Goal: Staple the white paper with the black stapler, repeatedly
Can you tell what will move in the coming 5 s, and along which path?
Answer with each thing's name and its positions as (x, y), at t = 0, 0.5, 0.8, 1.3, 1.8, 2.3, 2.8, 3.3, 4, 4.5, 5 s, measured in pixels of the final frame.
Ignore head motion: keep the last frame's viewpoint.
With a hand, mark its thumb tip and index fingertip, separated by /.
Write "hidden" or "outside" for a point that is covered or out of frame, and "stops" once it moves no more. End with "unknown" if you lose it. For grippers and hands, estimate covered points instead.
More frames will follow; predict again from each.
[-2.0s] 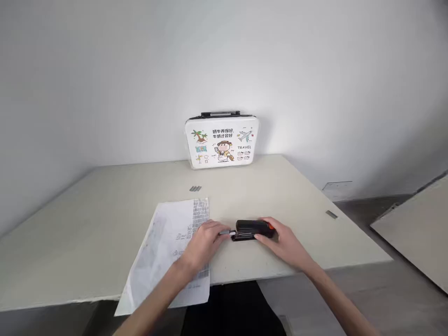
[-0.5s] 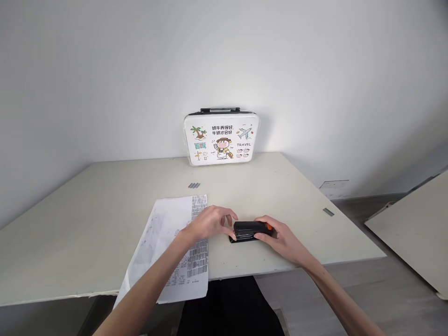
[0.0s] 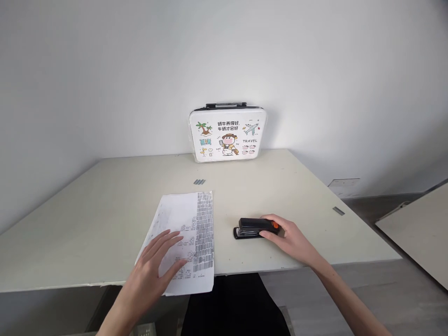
black stapler: (256, 228) (259, 227) (259, 228) (261, 231) (265, 235) (256, 237) (255, 239) (254, 239) (255, 239) (256, 238) (283, 235)
white printed paper: (179, 241) (182, 242) (186, 242) (202, 238) (217, 233) (219, 233) (220, 233) (220, 234) stops
left hand: (183, 259)/(184, 237) (192, 285)/(195, 251) (198, 278)/(211, 253) (215, 272)/(237, 254) (233, 269)/(257, 256) (242, 271)/(262, 256) (241, 271)/(262, 257) unknown
right hand: (262, 230)/(258, 223) (264, 230)/(261, 224) (264, 230)/(261, 224) (264, 232)/(261, 228) (268, 233)/(261, 227) (246, 220)/(239, 219) (244, 221)/(239, 219) (245, 221)/(240, 223) (246, 225)/(239, 218) (248, 221)/(238, 215) (281, 238)/(280, 229)

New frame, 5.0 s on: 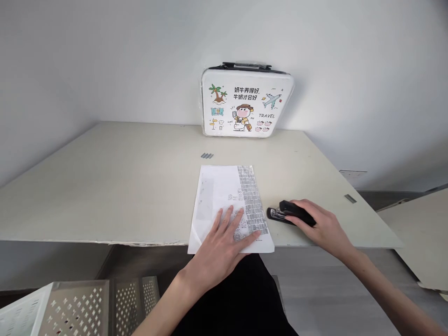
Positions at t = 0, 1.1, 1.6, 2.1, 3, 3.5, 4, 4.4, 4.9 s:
black stapler: (291, 214) (317, 212) (294, 201) (236, 207) (235, 208) (234, 209) (236, 208) (244, 205) (239, 214)
white printed paper: (229, 207) (287, 186) (300, 183) stops
left hand: (246, 252)/(264, 232) (273, 211)/(266, 192) (260, 196)/(259, 181) (210, 198)/(213, 189) (202, 192)/(205, 188) (202, 192)/(205, 188) (199, 190)/(203, 188) (191, 185)/(208, 188) (203, 193)/(216, 191)
right hand: (289, 216)/(288, 208) (314, 217)/(317, 211) (292, 206)/(294, 199) (234, 210)/(236, 203) (256, 202)/(245, 201) (256, 202)/(244, 201) (242, 215)/(241, 204) (262, 214)/(249, 204) (253, 222)/(240, 223)

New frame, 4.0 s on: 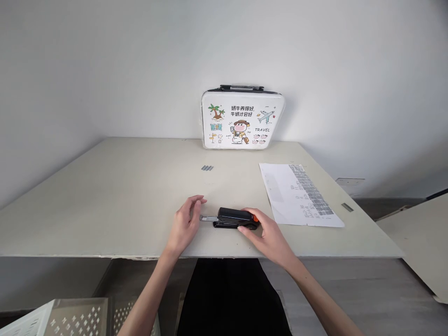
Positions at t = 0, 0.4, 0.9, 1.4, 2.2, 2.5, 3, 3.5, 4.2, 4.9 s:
black stapler: (236, 218) (244, 216) (239, 224) (250, 214) (209, 180) (199, 172) stops
strip of staples: hidden hidden (207, 217) hidden hidden (194, 217) (206, 207) (324, 196) (335, 201) (353, 210)
left hand: (201, 202)/(205, 199) (194, 197)/(210, 200) (205, 205)/(218, 202) (204, 209)/(208, 201) (194, 205)/(197, 206) (187, 205)/(196, 198) (190, 197)/(206, 189) (204, 201)/(205, 201) (202, 205)/(203, 204) (205, 208)/(206, 213)
right hand: (242, 225)/(241, 214) (260, 224)/(248, 214) (253, 232)/(239, 233) (273, 223)/(259, 215) (213, 183)/(213, 177) (202, 176)/(202, 168) (207, 214)/(208, 212) (324, 200)/(324, 202) (346, 209)/(344, 209) (253, 219)/(251, 229)

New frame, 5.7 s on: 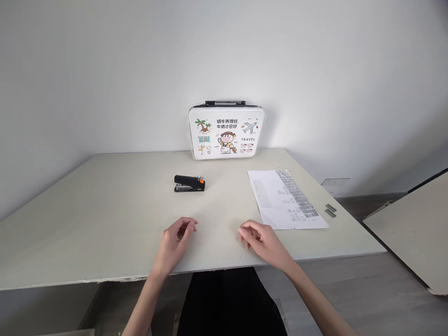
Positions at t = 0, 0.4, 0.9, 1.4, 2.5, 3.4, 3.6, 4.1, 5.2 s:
white printed paper: (283, 199) (283, 199) (283, 199) (281, 198) (189, 254) (173, 236) stops
left hand: (194, 223)/(197, 228) (194, 223)/(196, 228) (194, 223)/(196, 228) (194, 224)/(197, 228) (205, 217)/(202, 203) (156, 206)/(157, 201) (155, 213)/(155, 205) (158, 216)/(157, 206) (159, 217)/(157, 206)
right hand: (241, 230)/(241, 240) (241, 230)/(241, 240) (244, 227)/(245, 237) (285, 214)/(284, 203) (270, 215)/(266, 212) (269, 216)/(265, 216) (269, 217)/(265, 217) stops

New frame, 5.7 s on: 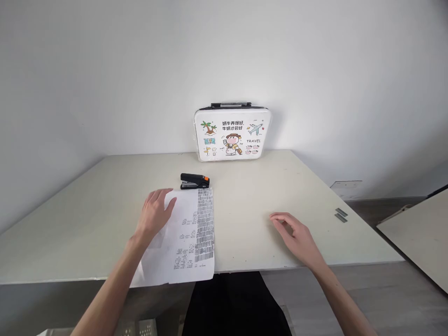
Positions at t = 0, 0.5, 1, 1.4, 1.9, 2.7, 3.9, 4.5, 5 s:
black stapler: (195, 181) (197, 180) (251, 216) (262, 224) stops
strip of staples: hidden hidden hidden hidden hidden (205, 177) (221, 188) (233, 225) (234, 225)
left hand: (174, 198)/(175, 191) (194, 179)/(194, 179) (247, 218)/(245, 211) (261, 231)/(258, 218) (247, 230)/(244, 228) (207, 180)/(208, 175) (218, 187)/(223, 189) (236, 226)/(239, 227) (237, 227)/(239, 227)
right hand: (275, 221)/(270, 223) (275, 220)/(270, 223) (281, 215)/(271, 217) stops

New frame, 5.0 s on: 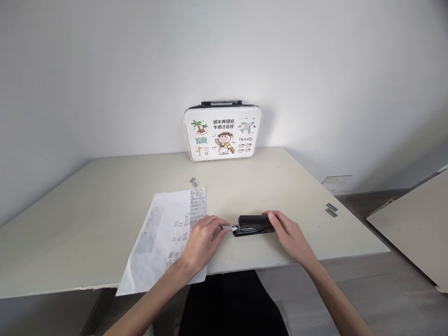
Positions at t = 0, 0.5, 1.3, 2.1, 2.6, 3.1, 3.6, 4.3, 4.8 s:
black stapler: (254, 225) (254, 224) (255, 225) (256, 227) (253, 230) (254, 230) (257, 230) (251, 230) (244, 230)
white printed paper: (169, 237) (169, 237) (169, 237) (169, 237) (171, 239) (189, 238) (202, 235) (216, 233) (219, 232)
left hand: (229, 228)/(232, 228) (229, 230)/(231, 228) (225, 232)/(225, 229) (246, 235)/(236, 227) (190, 282)/(184, 236) (200, 273)/(203, 241) (223, 271)/(217, 238) (242, 268)/(234, 235) (246, 268)/(235, 235)
right hand: (271, 214)/(262, 215) (271, 215)/(262, 215) (270, 215)/(262, 215) (266, 221)/(261, 220) (260, 229)/(258, 223) (260, 230)/(259, 224) (260, 231)/(260, 225) (237, 205)/(234, 215) (228, 210)/(229, 222)

